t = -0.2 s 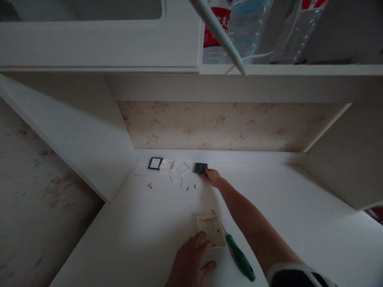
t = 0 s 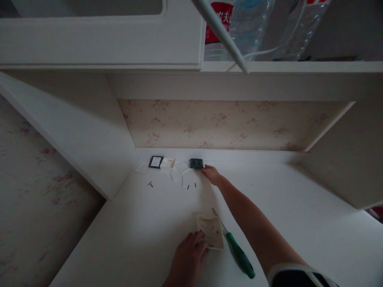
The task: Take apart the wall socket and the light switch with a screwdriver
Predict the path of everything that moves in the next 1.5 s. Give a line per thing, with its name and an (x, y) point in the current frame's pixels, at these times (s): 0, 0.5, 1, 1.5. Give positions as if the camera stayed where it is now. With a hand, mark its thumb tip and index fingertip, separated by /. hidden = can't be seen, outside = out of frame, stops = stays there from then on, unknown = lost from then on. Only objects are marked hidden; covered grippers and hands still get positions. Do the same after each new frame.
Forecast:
white square plastic housing: (211, 232) (169, 200) (175, 194) (179, 187)
left hand: (204, 252)/(209, 247) (165, 216)/(169, 212) (171, 206)/(174, 202) (177, 203)/(179, 195)
right hand: (203, 165)/(202, 165) (232, 196)/(231, 195) (256, 237)/(250, 235) (244, 261)/(239, 240)

